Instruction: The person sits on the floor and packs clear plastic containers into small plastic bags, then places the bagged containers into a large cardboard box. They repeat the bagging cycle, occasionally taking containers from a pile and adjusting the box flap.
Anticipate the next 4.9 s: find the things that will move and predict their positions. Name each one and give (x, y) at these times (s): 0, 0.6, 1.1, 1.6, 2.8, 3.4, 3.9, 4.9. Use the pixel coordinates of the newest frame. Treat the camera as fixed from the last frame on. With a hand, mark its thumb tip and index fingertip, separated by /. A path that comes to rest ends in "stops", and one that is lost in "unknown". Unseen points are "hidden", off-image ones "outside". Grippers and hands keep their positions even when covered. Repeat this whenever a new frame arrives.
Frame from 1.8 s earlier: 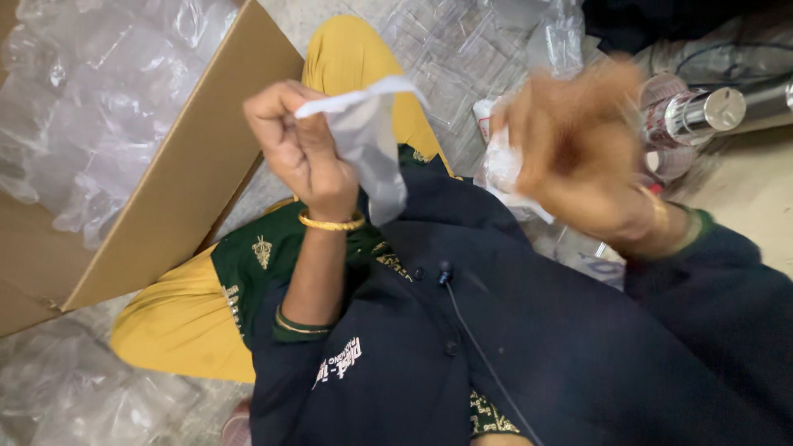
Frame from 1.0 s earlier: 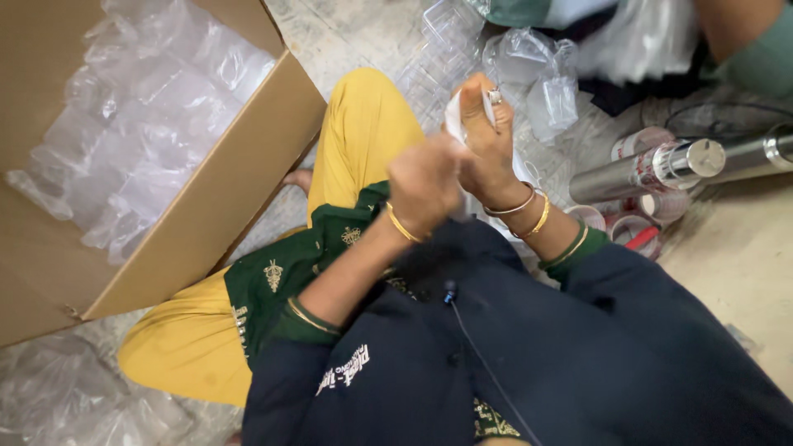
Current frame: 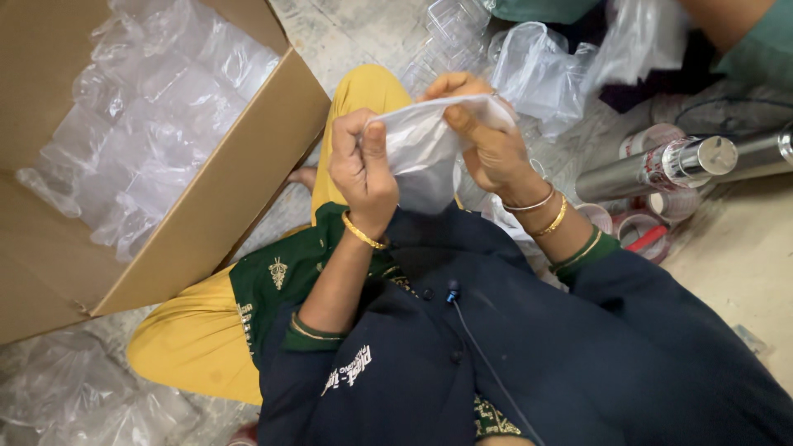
bunch of thin white plastic bags: (424, 146) (451, 151) (467, 140) (480, 166) (483, 130) (423, 155) (429, 157) (444, 149)
small clear plastic bag: hidden (432, 161) (445, 152) (438, 157) (462, 127) (389, 163) (336, 194) hidden
clear plastic container: hidden hidden hidden hidden (459, 95) (380, 156) (333, 189) hidden
left hand: (375, 120)/(379, 122) (436, 115)/(428, 115) (465, 134)/(446, 119) (403, 107)/(403, 117) (449, 67)/(453, 54) (342, 141)/(342, 137) (296, 159)/(305, 162) (416, 110)/(411, 123)
right hand: (450, 114)/(454, 109) (455, 114)/(476, 107) (464, 110)/(479, 103) (483, 120)/(492, 132) (495, 78)/(494, 81) (406, 125)/(410, 135) (419, 137)/(417, 110) (448, 118)/(452, 110)

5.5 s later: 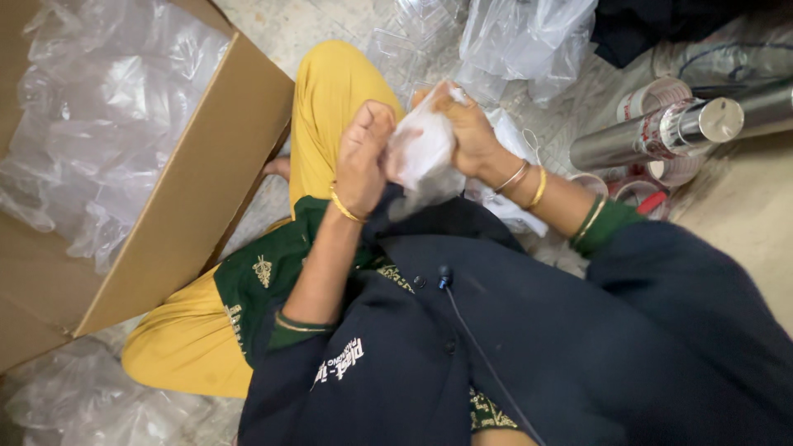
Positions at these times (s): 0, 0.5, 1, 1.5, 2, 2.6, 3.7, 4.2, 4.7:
bunch of thin white plastic bags: (428, 142) (471, 157) (476, 147) (419, 169) (403, 151) (489, 125) (424, 150) (410, 155) (398, 169)
small clear plastic bag: (415, 161) (449, 154) (451, 141) (382, 166) (425, 205) (44, 108) hidden hidden hidden
clear plastic container: hidden (457, 106) (457, 104) (376, 146) (424, 199) (43, 109) hidden hidden hidden
small clear plastic bag: hidden hidden hidden hidden hidden hidden hidden (412, 185) (394, 188)
left hand: (385, 110)/(391, 125) (423, 93)/(423, 93) (433, 89)/(434, 92) (335, 142)/(333, 146) (391, 174)/(404, 177) outside/(4, 133) (325, 111)/(280, 96) (385, 156)/(366, 129) (364, 153)/(352, 139)
right hand: (438, 95)/(431, 111) (465, 128)/(454, 132) (462, 117)/(446, 123) (414, 114)/(418, 125) (388, 124)/(389, 127) (469, 102)/(486, 49) (431, 124)/(418, 88) (395, 127)/(403, 119) (395, 128)/(416, 116)

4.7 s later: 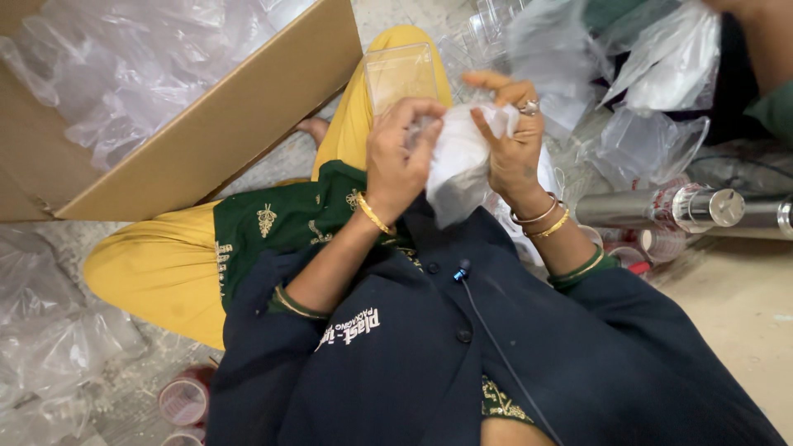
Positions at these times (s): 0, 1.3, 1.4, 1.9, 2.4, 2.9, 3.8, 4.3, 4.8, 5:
bunch of thin white plastic bags: (463, 151) (446, 164) (442, 161) (451, 153) (475, 154) (460, 146) (461, 172) (484, 176) (499, 187) (523, 226)
clear plastic container: (403, 81) (403, 81) (403, 81) (415, 117) (437, 161) outside hidden hidden hidden hidden
small clear plastic bag: (452, 167) (424, 152) (420, 149) (434, 137) (449, 162) outside hidden hidden hidden hidden
small clear plastic bag: hidden hidden hidden hidden hidden hidden (454, 180) (462, 162) (488, 170) (502, 219)
left hand: (442, 124)/(437, 107) (368, 108)/(353, 97) (366, 99)/(357, 92) (372, 94)/(374, 94) (393, 117)/(407, 133) outside (473, 125)/(463, 112) (409, 101)/(415, 91) (475, 111)/(481, 101) (485, 172)/(488, 172)
right hand: (470, 115)/(494, 111) (445, 105)/(448, 109) (439, 98)/(440, 100) (443, 102)/(439, 107) (449, 103)/(448, 101) (470, 91)/(480, 90) (483, 85)/(483, 102) (515, 107)/(515, 121) (515, 137)/(512, 138) (509, 173)/(502, 168)

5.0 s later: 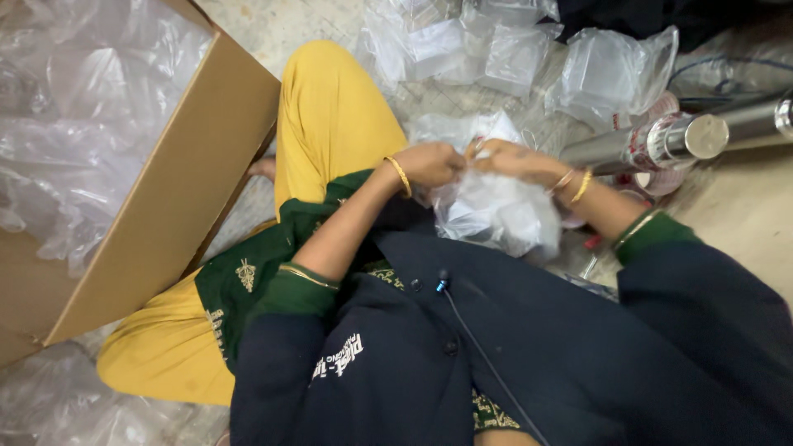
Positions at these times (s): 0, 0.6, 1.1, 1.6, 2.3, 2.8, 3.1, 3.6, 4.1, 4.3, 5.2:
bunch of thin white plastic bags: (502, 204) (475, 97) (476, 102) (478, 101) (411, 153) (395, 150) (401, 89) (434, 72) (369, 151) (397, 142) (388, 148)
small clear plastic bag: (477, 204) (440, 86) (430, 108) (430, 98) (373, 112) (394, 180) (182, 111) hidden hidden hidden hidden
clear plastic container: hidden hidden (402, 55) (410, 64) (337, 104) (398, 190) (186, 119) hidden hidden hidden hidden
clear plastic container: hidden hidden hidden hidden hidden hidden outside outside (310, 118) (315, 104) (294, 123)
left hand: (444, 163)/(448, 162) (418, 72)/(415, 26) (387, 50)/(362, 23) (393, 61)/(385, 51) (300, 107)/(295, 103) (359, 154)/(367, 163) (118, 125)/(158, 130) (62, 127)/(35, 128) (304, 125)/(268, 92) (315, 114)/(276, 98) (358, 142)/(344, 140)
right hand: (472, 154)/(464, 150) (454, 52)/(443, 15) (412, 59)/(415, 46) (405, 76)/(413, 69) (375, 75)/(370, 80) (347, 92)/(354, 94) (390, 43)/(400, 22) (381, 1)/outside (362, 150)/(351, 94) (386, 112)/(387, 66) (377, 134)/(392, 123)

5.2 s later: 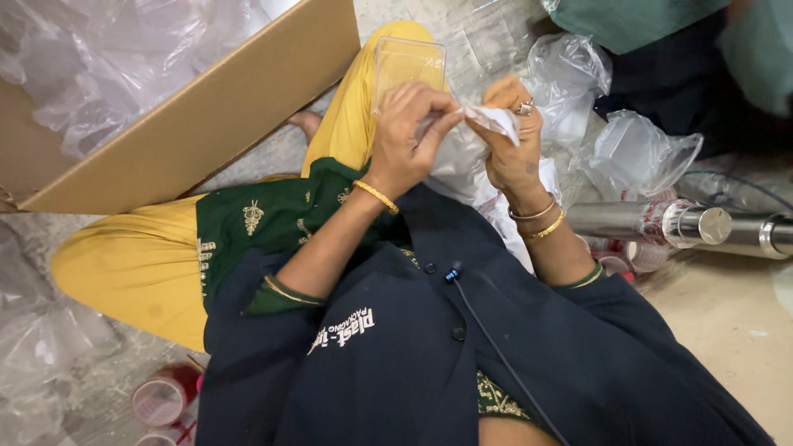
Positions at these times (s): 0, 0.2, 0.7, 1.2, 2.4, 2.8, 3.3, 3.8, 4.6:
bunch of thin white plastic bags: (477, 134) (476, 134) (471, 148) (472, 151) (461, 153) (445, 128) (473, 91) (488, 89) (464, 140)
clear plastic container: (409, 77) (409, 77) (409, 77) (409, 77) (422, 114) (418, 130) (254, 6) hidden hidden
small clear plastic bag: (461, 146) (457, 145) (458, 158) (459, 151) (435, 138) (419, 127) (247, 6) hidden hidden
clear plastic container: hidden hidden hidden hidden hidden hidden (491, 22) (501, 41) (394, 73)
left hand: (458, 116)/(447, 110) (458, 118)/(449, 108) (463, 121)/(451, 117) (446, 135)/(440, 143) (375, 95)/(370, 100) (378, 108)/(391, 110) outside (187, 25)/(158, 6) (387, 84)/(340, 57)
right hand: (465, 118)/(485, 113) (468, 117)/(492, 110) (474, 112)/(499, 106) (495, 95)/(478, 106) (447, 119)/(443, 103) (429, 96)/(434, 97) (463, 44)/(486, 20) (474, 51)/(508, 28) (475, 103)/(476, 91)

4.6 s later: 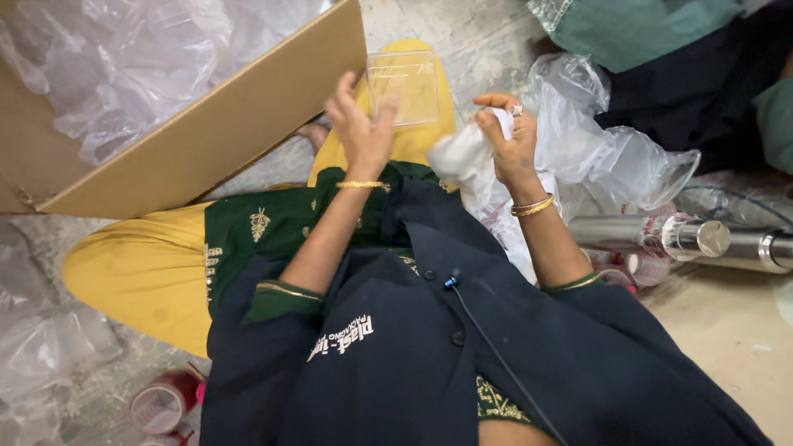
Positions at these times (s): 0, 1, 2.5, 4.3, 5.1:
bunch of thin white plastic bags: (468, 151) (464, 165) (457, 164) (454, 137) (390, 165)
clear plastic container: (403, 87) (402, 89) (420, 125) hidden hidden
small clear plastic bag: hidden (454, 174) (440, 155) hidden hidden
clear container wrapped in a plastic bag: hidden hidden hidden outside (31, 357)
left hand: (395, 97)/(351, 72) (466, 147)/(456, 135) (374, 107)/(372, 111) outside (108, 322)/(41, 339)
right hand: (480, 117)/(480, 105) (470, 117)/(472, 121) (440, 116)/(435, 114) (438, 101)/(440, 99) (373, 131)/(380, 128)

